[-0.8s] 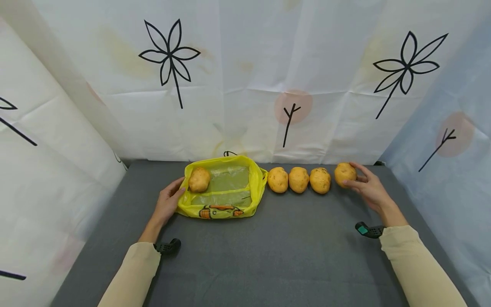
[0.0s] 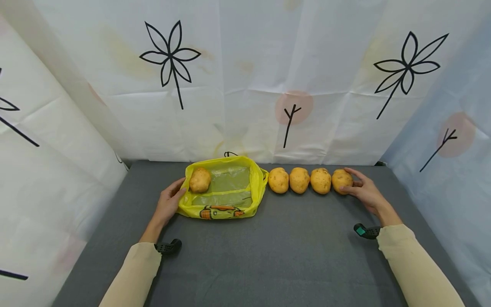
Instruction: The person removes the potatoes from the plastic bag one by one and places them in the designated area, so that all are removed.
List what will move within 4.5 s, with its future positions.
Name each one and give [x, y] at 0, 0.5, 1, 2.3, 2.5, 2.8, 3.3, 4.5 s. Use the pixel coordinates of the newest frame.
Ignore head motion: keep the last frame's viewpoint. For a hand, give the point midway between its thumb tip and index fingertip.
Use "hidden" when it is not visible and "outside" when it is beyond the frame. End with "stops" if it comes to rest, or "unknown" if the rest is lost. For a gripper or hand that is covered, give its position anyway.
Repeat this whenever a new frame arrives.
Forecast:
right hand: [342, 177] [341, 177] [344, 175] [306, 164] [296, 164] [282, 165] [262, 167] [216, 173]

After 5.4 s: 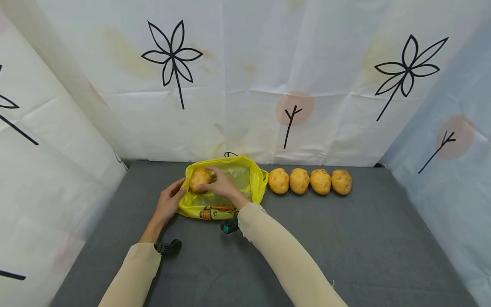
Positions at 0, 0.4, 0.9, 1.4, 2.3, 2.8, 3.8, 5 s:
yellow-brown potato: [200, 181] [201, 180] [200, 181] [202, 181] [207, 178] [213, 173] [237, 170] [293, 167]
right hand: [199, 177] [197, 175] [195, 177] [197, 179] [202, 177] [205, 171] [234, 169] [292, 164]

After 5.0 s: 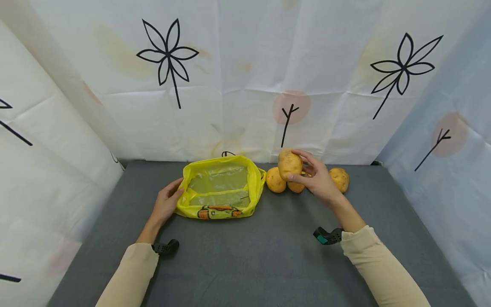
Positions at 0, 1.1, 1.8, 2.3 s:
yellow-brown potato: [290, 165] [351, 166] [363, 178] [359, 179]
right hand: [289, 163] [352, 162] [364, 171] [361, 173]

